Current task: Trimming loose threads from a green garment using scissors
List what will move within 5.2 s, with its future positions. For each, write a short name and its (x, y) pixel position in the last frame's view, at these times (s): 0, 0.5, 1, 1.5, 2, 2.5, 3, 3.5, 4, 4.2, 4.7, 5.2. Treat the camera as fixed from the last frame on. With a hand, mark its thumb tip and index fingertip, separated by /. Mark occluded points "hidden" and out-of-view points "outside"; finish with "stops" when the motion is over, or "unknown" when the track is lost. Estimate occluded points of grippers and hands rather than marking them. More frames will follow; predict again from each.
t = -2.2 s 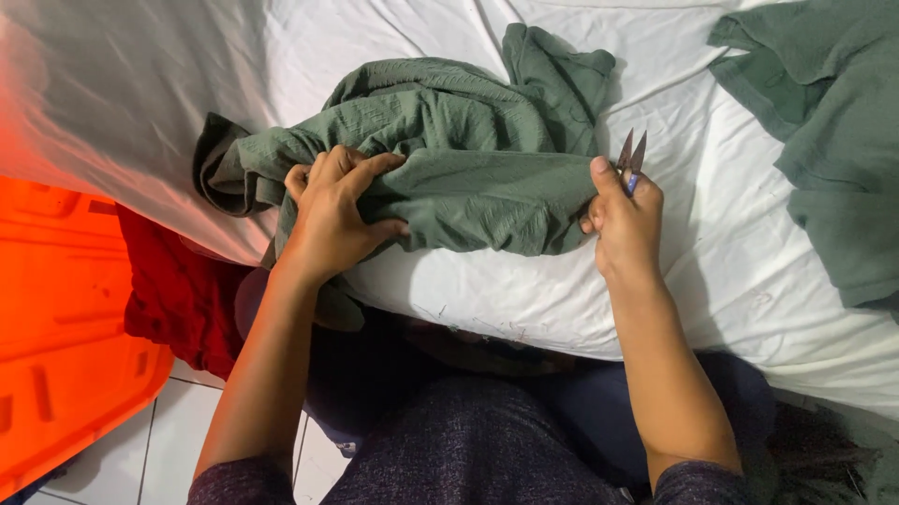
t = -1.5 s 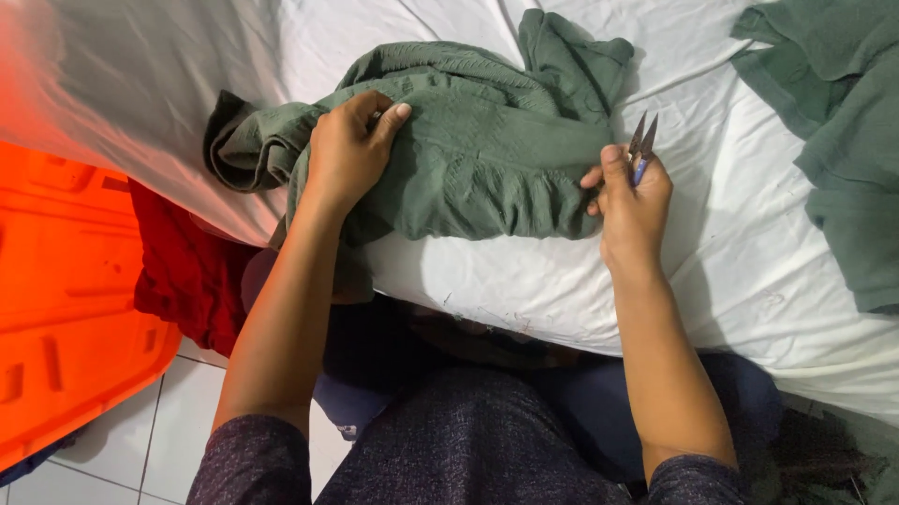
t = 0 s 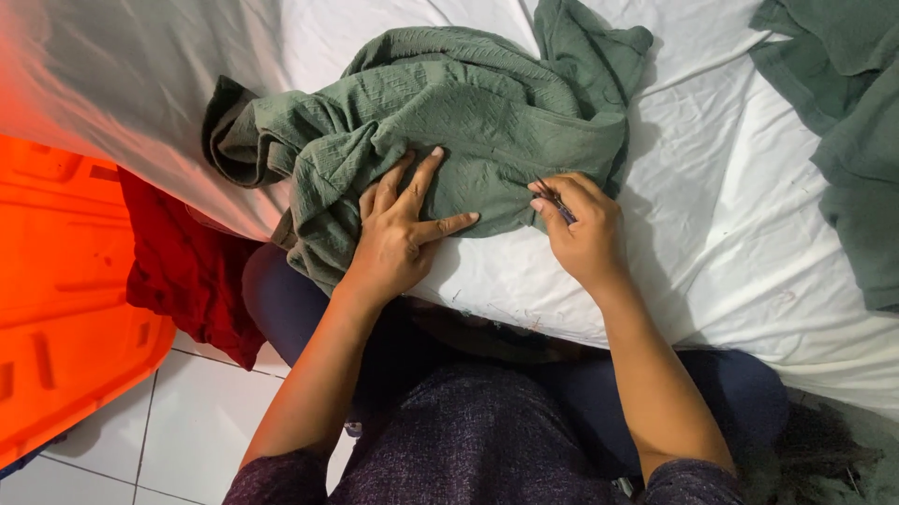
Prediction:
green textured shirt: (442, 133) (444, 133) (440, 135) (441, 134) (440, 135) (443, 142) outside (434, 122) (425, 124) stops
thread snips with blue handle: (555, 203) (534, 213) (534, 213) (538, 218) (577, 215) (668, 121) (855, 7) (680, 201) (570, 211) (590, 212) (604, 238) (580, 210)
left hand: (444, 229)/(477, 215) (465, 233)/(478, 187) (467, 204)/(451, 203) (437, 168)/(441, 178) (397, 220)/(393, 218) (391, 256)/(387, 189) outside (300, 168)/(280, 138) (487, 223)/(489, 173) (481, 223)/(491, 207) (449, 243)/(454, 228) (482, 193)/(485, 178)
right hand: (534, 196)/(534, 190) (536, 210)/(525, 209) (535, 209)/(526, 210) (538, 212)/(528, 212) (543, 216)/(563, 201) (621, 125)/(651, 110) (796, 9)/(813, 25) (659, 206)/(665, 198) (553, 212)/(562, 195) (568, 197)/(574, 205) (569, 232)/(571, 228) (552, 210)/(555, 222)

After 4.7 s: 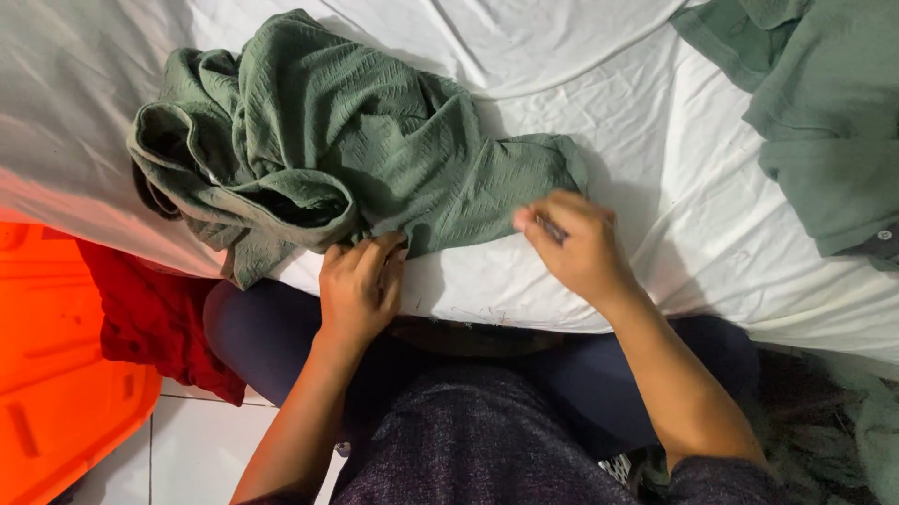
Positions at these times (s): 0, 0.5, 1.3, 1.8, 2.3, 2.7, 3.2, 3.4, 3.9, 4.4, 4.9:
green textured shirt: (351, 151) (347, 147) (349, 156) (372, 161) (452, 9) (342, 140) (347, 136) (344, 138) (356, 161) outside (487, 93)
thread snips with blue handle: (549, 227) (523, 202) (589, 178) (645, 166) (636, 181) (628, 194) (555, 188) (556, 242) (498, 131) (570, 155) (649, 182)
left hand: (402, 253)/(403, 238) (421, 201)/(420, 186) (438, 355)/(408, 344) (325, 196)/(312, 191) outside/(121, 3) (152, 138)/(150, 153) (385, 187)/(380, 159) (375, 193)/(368, 186) (285, 106)/(201, 65) unknown
right hand: (515, 226)/(516, 221) (496, 207)/(503, 218) (556, 182)/(577, 168) (617, 169)/(630, 166) unknown

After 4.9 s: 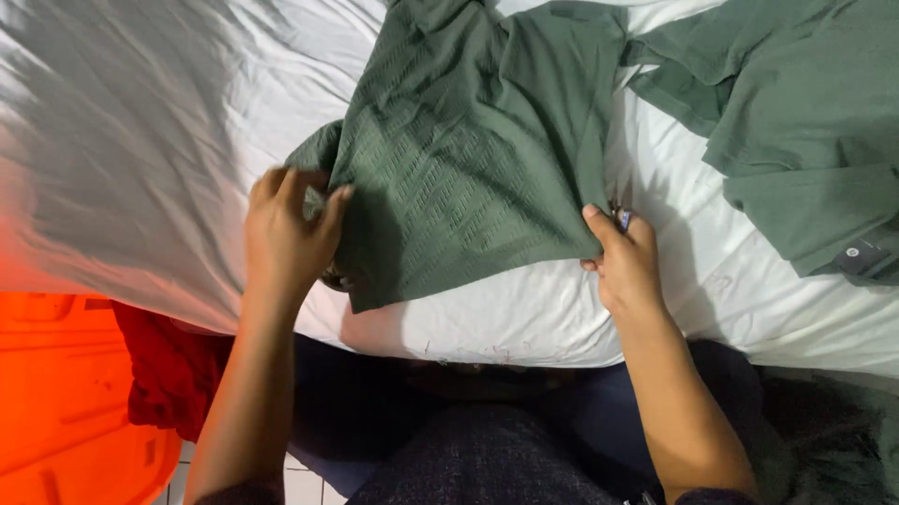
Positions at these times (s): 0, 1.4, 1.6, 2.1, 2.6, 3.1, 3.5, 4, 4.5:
green textured shirt: (471, 154) (497, 147) (469, 88) (463, 129) outside (448, 166) (453, 161) (458, 143) (476, 137)
thread snips with blue handle: (620, 217) (715, 39) (821, 7) (765, 64) outside (646, 188) (652, 185) (573, 95) (624, 164)
left hand: (350, 188)/(322, 179) (403, 96)/(425, 105) outside (263, 71)/(278, 63) outside (261, 184)/(264, 171) (271, 137)/(258, 137) (380, 145)/(358, 93) (370, 224)/(334, 101)
right hand: (583, 194)/(594, 208) (676, 37)/(699, 49) outside/(777, 17) (727, 41)/(739, 54) outside (609, 192)/(628, 189) (616, 195)/(634, 184) (545, 122)/(579, 81) (587, 167)/(631, 115)

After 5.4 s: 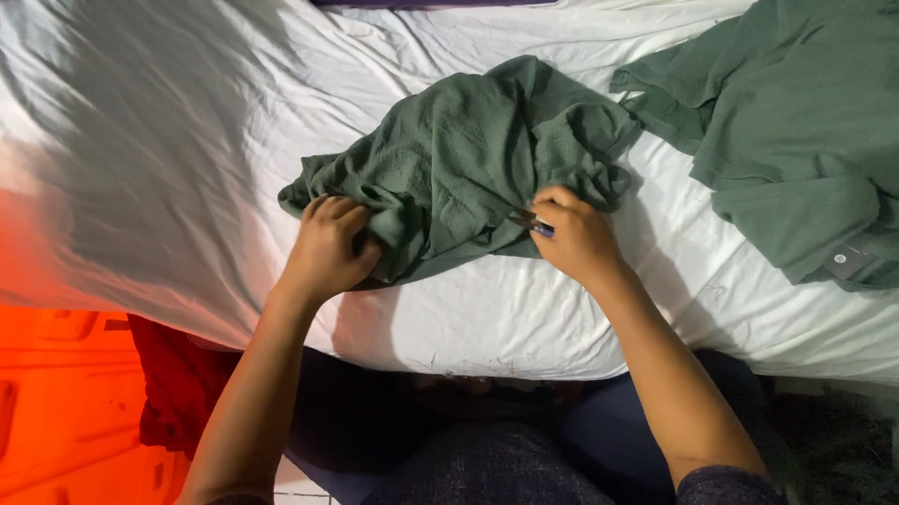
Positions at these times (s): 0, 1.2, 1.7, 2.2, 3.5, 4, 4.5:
thread snips with blue handle: (532, 223) (526, 268) (553, 270) (468, 234) (483, 316) (444, 298) (555, 229)
left hand: (374, 245)/(370, 229) (440, 222)/(427, 207) (308, 223)/(308, 210) (335, 219)/(335, 208) (341, 197)/(339, 188) (329, 197)/(329, 184) (432, 276)/(430, 246)
right hand: (535, 225)/(531, 217) (502, 275)/(502, 261) (534, 252)/(538, 259) (466, 230)/(464, 225) (454, 327)/(460, 324) (442, 299)/(434, 301) (547, 227)/(548, 223)

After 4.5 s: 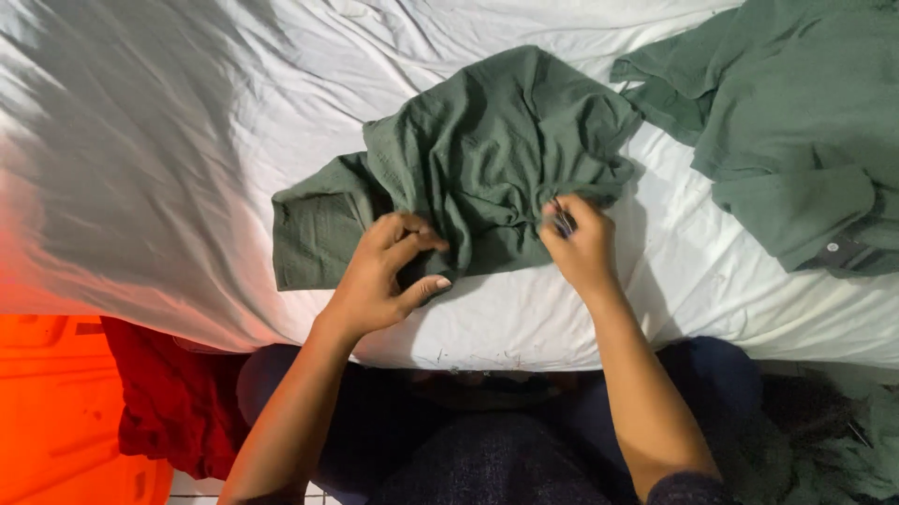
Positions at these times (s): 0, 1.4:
thread snips with blue handle: (560, 220) (528, 170)
left hand: (445, 272)/(441, 241) (377, 205)/(378, 216)
right hand: (552, 219)/(553, 215) (501, 154)/(496, 158)

